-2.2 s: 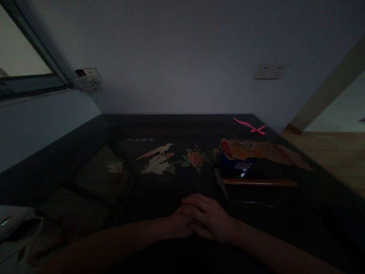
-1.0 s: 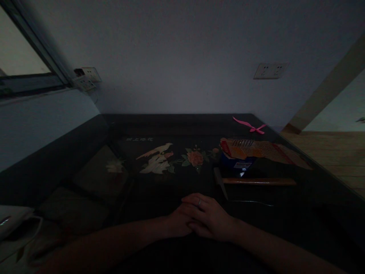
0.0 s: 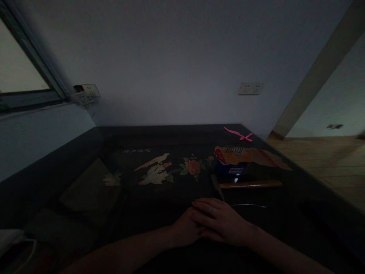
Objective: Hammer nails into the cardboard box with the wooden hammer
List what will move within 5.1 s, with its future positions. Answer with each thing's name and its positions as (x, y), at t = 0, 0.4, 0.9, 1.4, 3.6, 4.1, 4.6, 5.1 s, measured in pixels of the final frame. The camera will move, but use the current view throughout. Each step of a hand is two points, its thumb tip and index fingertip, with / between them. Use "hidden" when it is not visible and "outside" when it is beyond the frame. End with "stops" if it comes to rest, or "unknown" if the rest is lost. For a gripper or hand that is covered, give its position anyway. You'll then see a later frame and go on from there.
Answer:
wooden-handled hammer: (243, 185) (243, 185) (251, 188) (255, 196) hidden hidden (159, 165) (159, 165)
flat printed cardboard piece: (250, 156) (250, 156) (250, 156) (253, 156) (192, 197) (192, 198) (201, 202) (210, 205)
small blue box: (231, 168) (231, 168) (231, 168) (233, 168) (171, 218) (172, 220) (181, 220) (190, 222)
bunch of metal nails: (234, 150) (234, 150) (234, 150) (235, 150) (170, 187) (168, 189) (175, 192) (187, 197)
left hand: (209, 228)/(215, 225) (214, 223)/(210, 233) (227, 179)/(227, 164) (233, 170)/(226, 145) (158, 222)/(164, 183) (157, 225)/(165, 184) (169, 225)/(171, 181) (181, 204)/(182, 186)
right hand: (201, 235)/(190, 215) (255, 192)/(250, 179) (257, 199)/(251, 184) (257, 198)/(253, 192) unknown

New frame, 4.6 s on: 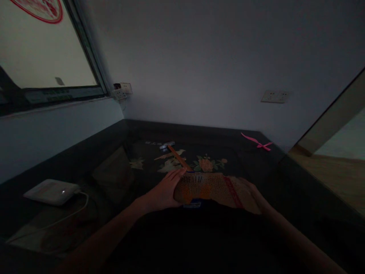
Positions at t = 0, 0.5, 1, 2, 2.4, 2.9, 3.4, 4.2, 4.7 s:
flat printed cardboard piece: (214, 191) (223, 193) (220, 198) stops
small blue box: (194, 204) (201, 207) stops
bunch of metal nails: (193, 179) (204, 184) (203, 183) hidden hidden hidden (199, 180) (200, 174) (174, 181)
left hand: (185, 205)/(189, 170) (197, 189)/(199, 175) (196, 182)/(195, 183) (143, 180)/(145, 179) (142, 182)/(147, 180) (141, 180)/(147, 176) (183, 185)/(186, 181) (192, 177)/(194, 178) (135, 186)/(139, 185)

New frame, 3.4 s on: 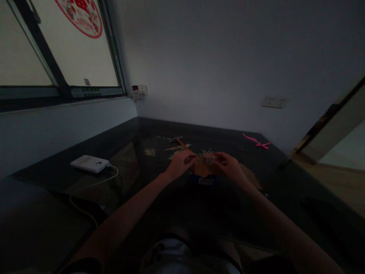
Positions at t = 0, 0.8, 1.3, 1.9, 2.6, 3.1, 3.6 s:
flat printed cardboard piece: (219, 170) (219, 170) (219, 170) (219, 170) (223, 169) (203, 164) hidden
small blue box: (204, 180) (204, 180) (204, 180) (204, 180) (205, 182) (189, 176) hidden
bunch of metal nails: (205, 158) (206, 155) (186, 160) (163, 166) hidden hidden hidden
left hand: (194, 160)/(196, 158) (201, 154)/(202, 156) (153, 165)/(156, 164) (155, 165)/(159, 162) (161, 171)/(166, 167) stops
right hand: (213, 159)/(212, 157) (209, 157)/(209, 156) (164, 182)/(164, 179) (164, 181)/(159, 176) (221, 187)/(220, 185) (195, 176)/(196, 173) unknown

